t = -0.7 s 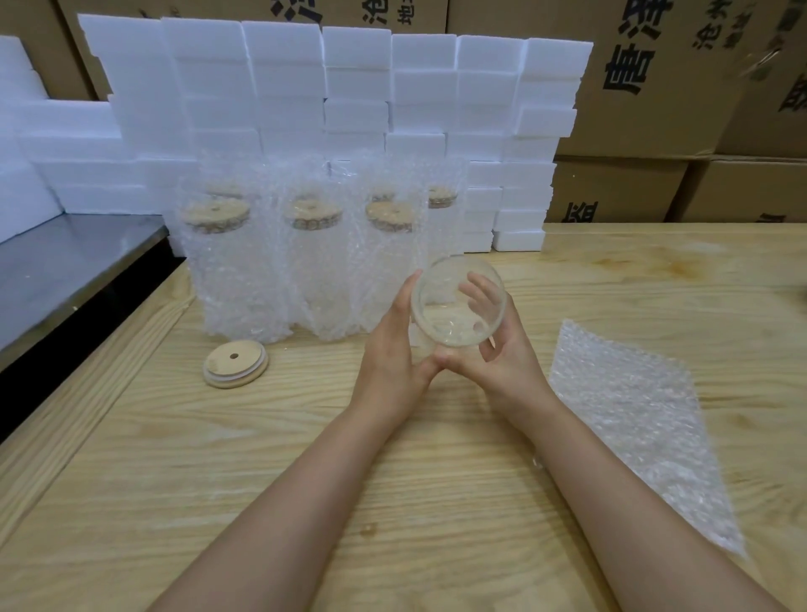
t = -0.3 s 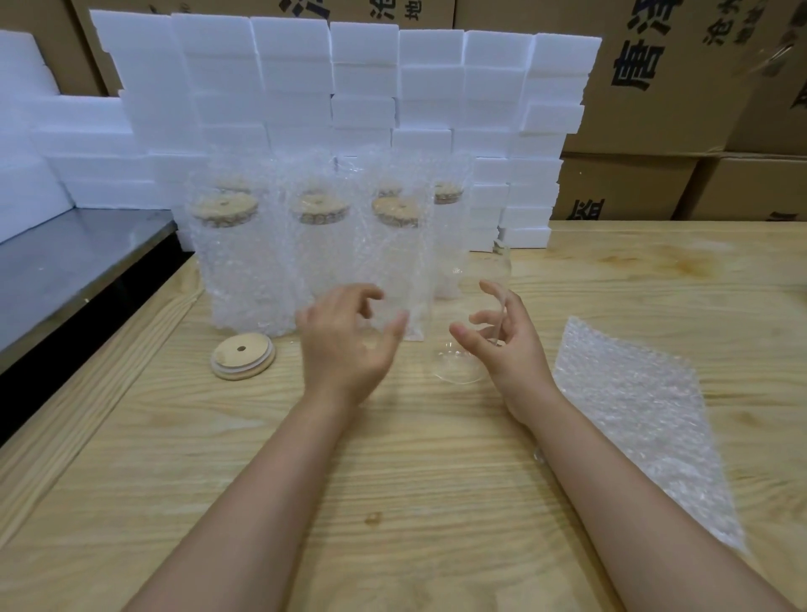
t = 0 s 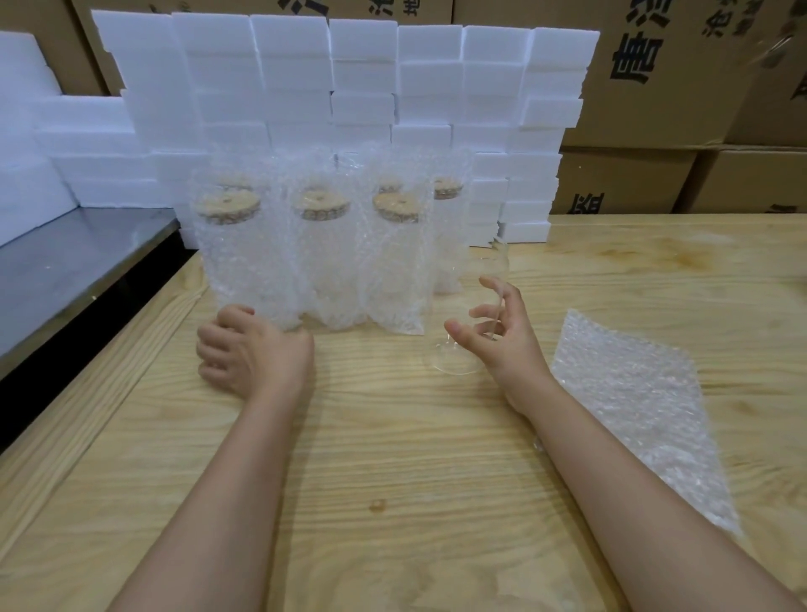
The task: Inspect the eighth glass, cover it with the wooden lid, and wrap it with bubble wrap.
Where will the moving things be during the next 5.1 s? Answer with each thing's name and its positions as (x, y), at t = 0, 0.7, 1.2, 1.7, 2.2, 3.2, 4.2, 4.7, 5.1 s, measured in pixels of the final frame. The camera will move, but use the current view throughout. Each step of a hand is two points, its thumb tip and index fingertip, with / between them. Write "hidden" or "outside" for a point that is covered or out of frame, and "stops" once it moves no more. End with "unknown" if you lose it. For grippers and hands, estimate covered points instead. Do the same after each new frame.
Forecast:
clear drinking glass: (468, 305) (461, 303) (461, 303) (458, 303) (457, 304) (457, 289) (457, 289) (481, 284) (486, 251)
round wooden lid: (240, 352) (380, 293) (500, 240) (468, 240) (465, 238) (462, 230) (462, 230) (493, 216) (526, 173)
bubble wrap pouch: (643, 411) (643, 411) (643, 411) (643, 411) (643, 411) (528, 448) (536, 445) (526, 432) (520, 407)
left hand: (292, 335)/(240, 319) (403, 280)/(366, 276) (435, 286)/(410, 268) (484, 351)/(431, 280) (471, 349)/(419, 280) (467, 334)/(463, 332) (452, 359)/(451, 362) (472, 357)/(462, 343) (478, 349)/(450, 322)
right hand: (444, 326)/(474, 276) (416, 330)/(445, 272) (477, 252)/(512, 181) (449, 239)/(444, 217) (488, 217)/(471, 188) (479, 340)/(478, 340) (497, 282)/(512, 241) (457, 247)/(493, 207) (502, 189)/(533, 170)

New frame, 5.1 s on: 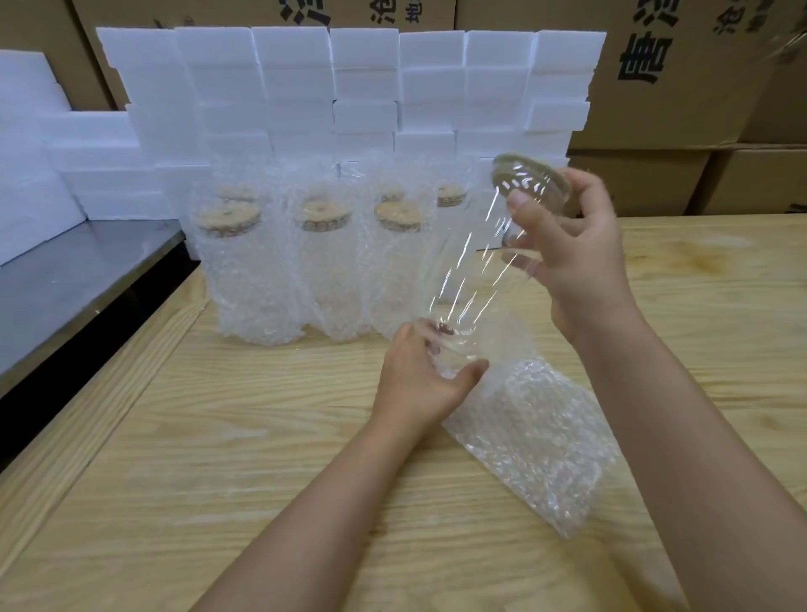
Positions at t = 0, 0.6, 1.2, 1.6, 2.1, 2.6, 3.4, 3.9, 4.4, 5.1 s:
clear drinking glass: (489, 262) (514, 274) (455, 325) (484, 296) (465, 311) (460, 319) (445, 314) (437, 317) (482, 313) (498, 321)
round wooden lid: (531, 180) (546, 196) (459, 239) (510, 200) (476, 227) (465, 235) (451, 233) (440, 237) (489, 228) (517, 249)
bubble wrap pouch: (527, 429) (511, 410) (456, 371) (473, 332) (465, 334) (466, 333) (454, 311) (443, 292) (495, 293) (514, 295)
left hand: (484, 362)/(454, 334) (499, 389)/(433, 282) (471, 307)/(396, 235) (482, 381)/(444, 318) (468, 333)/(446, 303) (466, 344)/(448, 301) (448, 337)/(436, 302) (451, 332)/(434, 288) (451, 303)/(453, 258) (480, 351)/(461, 305)
right hand: (506, 198)/(538, 177) (508, 211)/(555, 187) (432, 272)/(460, 231) (473, 228)/(512, 193) (446, 257)/(473, 224) (439, 261)/(462, 232) (491, 239)/(491, 224) (545, 258)/(551, 238) (435, 335)/(510, 283) (464, 362)/(492, 296)

